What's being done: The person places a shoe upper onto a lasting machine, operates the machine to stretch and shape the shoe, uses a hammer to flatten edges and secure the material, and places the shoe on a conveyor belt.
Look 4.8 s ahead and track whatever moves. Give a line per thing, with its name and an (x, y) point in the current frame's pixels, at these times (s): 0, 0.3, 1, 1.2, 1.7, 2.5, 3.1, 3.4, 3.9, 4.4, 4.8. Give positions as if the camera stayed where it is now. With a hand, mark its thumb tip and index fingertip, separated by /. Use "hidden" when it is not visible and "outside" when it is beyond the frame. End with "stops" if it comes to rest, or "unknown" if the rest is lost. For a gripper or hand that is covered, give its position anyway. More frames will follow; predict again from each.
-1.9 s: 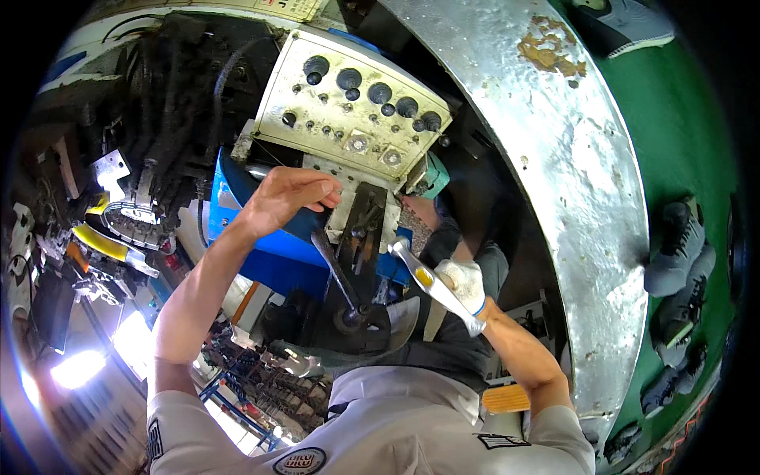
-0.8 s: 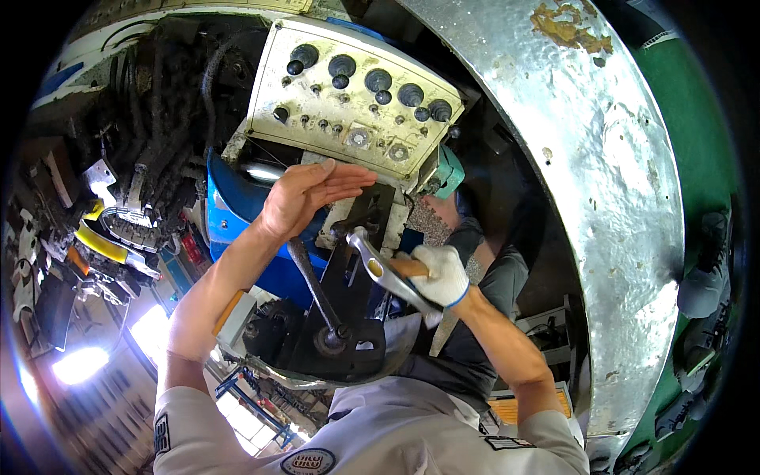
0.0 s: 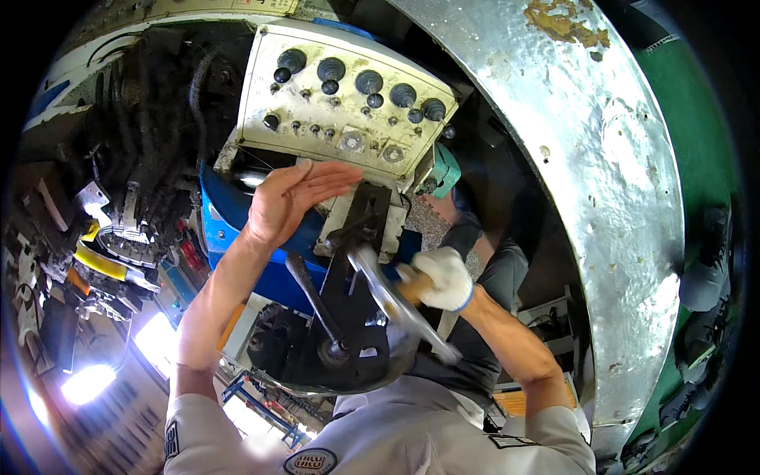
wooden-handled hammer: (410, 291) (401, 265) (406, 303) (411, 299) (427, 276) (525, 214) (519, 201) (540, 206) (526, 239) (502, 256) (510, 260)
small dark metal locking lever: (343, 235) (343, 235) (343, 235) (343, 235) (343, 235) (380, 210) (379, 221) (379, 227) (378, 238) (413, 252) (403, 255)
left hand: (307, 160)/(349, 171) (304, 163)/(348, 175) (297, 169)/(342, 178) (304, 172)/(347, 182) (336, 181)/(354, 189) (406, 219)/(398, 210) (413, 228)/(403, 214) (388, 231)/(408, 230) (368, 230)/(386, 229) (393, 243)/(406, 245) (384, 251)/(405, 251)
right hand: (406, 276)/(423, 276) (408, 271)/(422, 270) (406, 284)/(417, 277) (406, 276)/(423, 276) (424, 272)/(433, 268) (501, 243)/(511, 264) (490, 231)/(503, 257) (509, 234)/(518, 264) (493, 266)/(498, 289) (476, 282)/(481, 300) (482, 283)/(482, 295)

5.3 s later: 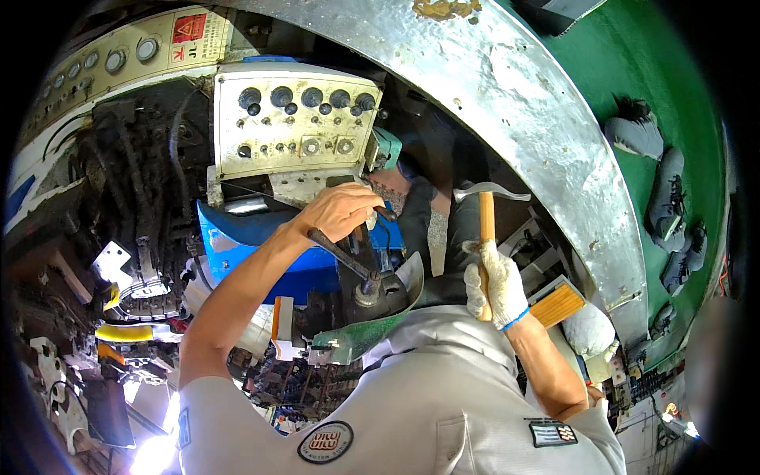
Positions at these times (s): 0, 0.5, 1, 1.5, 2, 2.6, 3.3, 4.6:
wooden-handled hammer: (487, 226) (466, 230) (474, 222) (459, 229) (436, 247) (448, 235) (473, 224) (488, 223)
small dark metal locking lever: (384, 211) (380, 211) (382, 210) (380, 210) (377, 215) (375, 212) (359, 216) (358, 215)
left hand: (364, 211)/(379, 204) (358, 206)/(372, 201) (356, 208)/(373, 199) (354, 207)/(373, 200) (352, 209)/(372, 202) (350, 204)/(371, 200) (343, 211)/(363, 207) (347, 215)/(356, 206)
right hand: (488, 242)/(466, 250) (482, 241)/(459, 255) (470, 247)/(454, 260) (466, 251)/(453, 269) (450, 267)/(439, 285) (456, 258)/(444, 276) (478, 246)/(464, 262) (490, 243)/(478, 260)

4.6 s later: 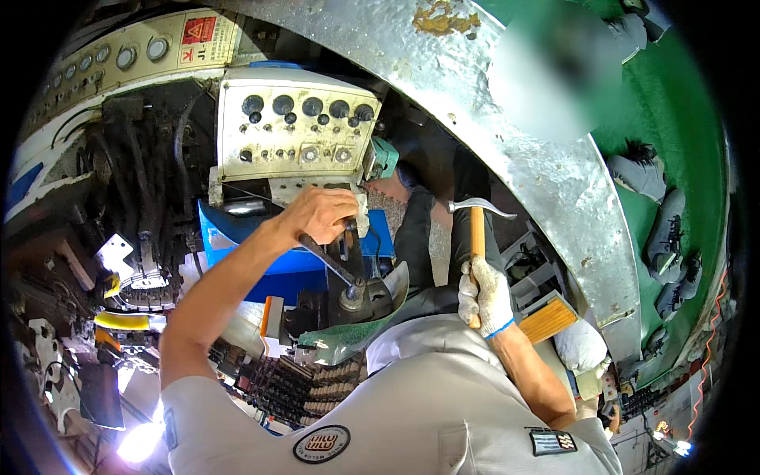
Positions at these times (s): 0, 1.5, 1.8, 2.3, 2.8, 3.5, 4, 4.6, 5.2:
wooden-handled hammer: (477, 235) (404, 197) (343, 210) (338, 210) (352, 200) (356, 168) (489, 189) (467, 223) (433, 229)
small dark metal locking lever: (350, 222) hidden hidden hidden hidden hidden hidden (358, 206) (365, 206)
left hand: (340, 221)/(349, 213) (287, 287)/(286, 292) (262, 321)/(275, 303) (289, 309)/(294, 294) (304, 299)/(308, 282) (308, 277)/(315, 262) (225, 245)/(236, 228) (353, 190)/(355, 194) (352, 199)/(359, 198)
right hand: (478, 255)/(465, 272) (397, 243)/(403, 240) (348, 254)/(348, 242) (342, 249)/(348, 246) (351, 242)/(352, 229) (367, 204)/(370, 194) (475, 222)/(475, 227) (457, 257)/(452, 256) (437, 247)/(425, 255)

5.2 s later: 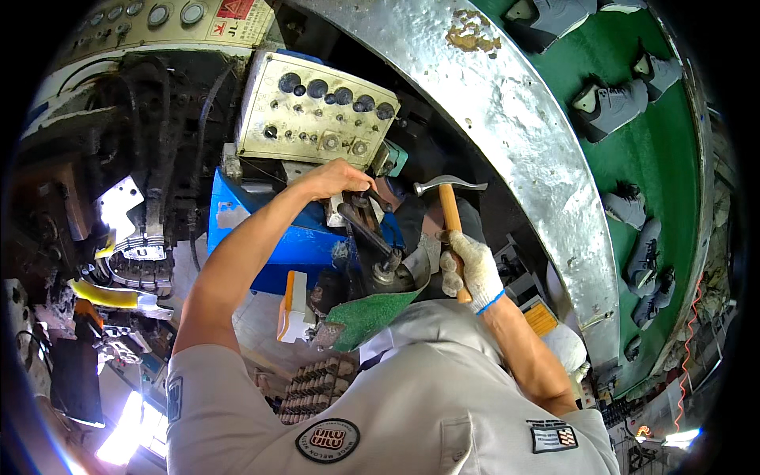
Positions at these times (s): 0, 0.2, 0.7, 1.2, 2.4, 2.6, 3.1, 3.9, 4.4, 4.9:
wooden-handled hammer: (451, 216) (446, 201) (415, 186) (416, 179) (430, 238) (453, 227) (452, 224) (433, 226) (421, 227) (416, 222)
right hand: (455, 232)/(442, 241) (452, 221)/(439, 233) (428, 208)/(429, 225) (435, 196)/(435, 215) (456, 252)/(443, 271) (463, 253)/(447, 268) (459, 250)/(446, 266) (452, 251)/(441, 269) (441, 250)/(431, 271) (439, 249)/(428, 272)

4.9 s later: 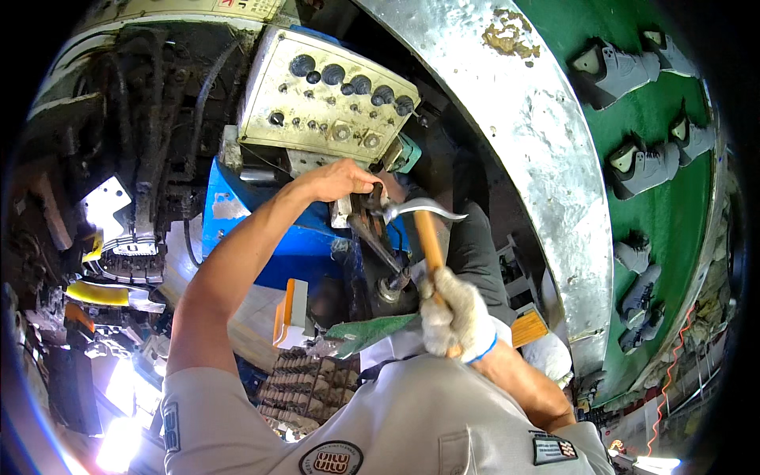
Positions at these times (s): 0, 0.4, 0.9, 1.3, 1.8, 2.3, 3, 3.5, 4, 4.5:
wooden-handled hammer: (430, 245) (505, 229) (496, 233) (549, 234) (584, 4) hidden hidden hidden hidden hidden
grey shoe upper on a green last: (642, 167) (642, 167) (642, 167) (642, 167) (642, 167) (642, 167) (630, 180) (514, 118) (229, 280) (192, 267)
left hand: (371, 192)/(380, 190) (369, 188)/(387, 179) (380, 190)/(382, 187) (366, 194)/(371, 189) (342, 149)/(342, 137) (326, 260)/(316, 255) (323, 271)/(322, 267) (263, 288)/(271, 212) (202, 299)/(197, 283) (166, 295)/(165, 271)
right hand: (448, 268)/(434, 291) (512, 249)/(495, 262) (498, 248)/(483, 265) (527, 247)/(518, 267) (588, 56)/(589, 32) unknown

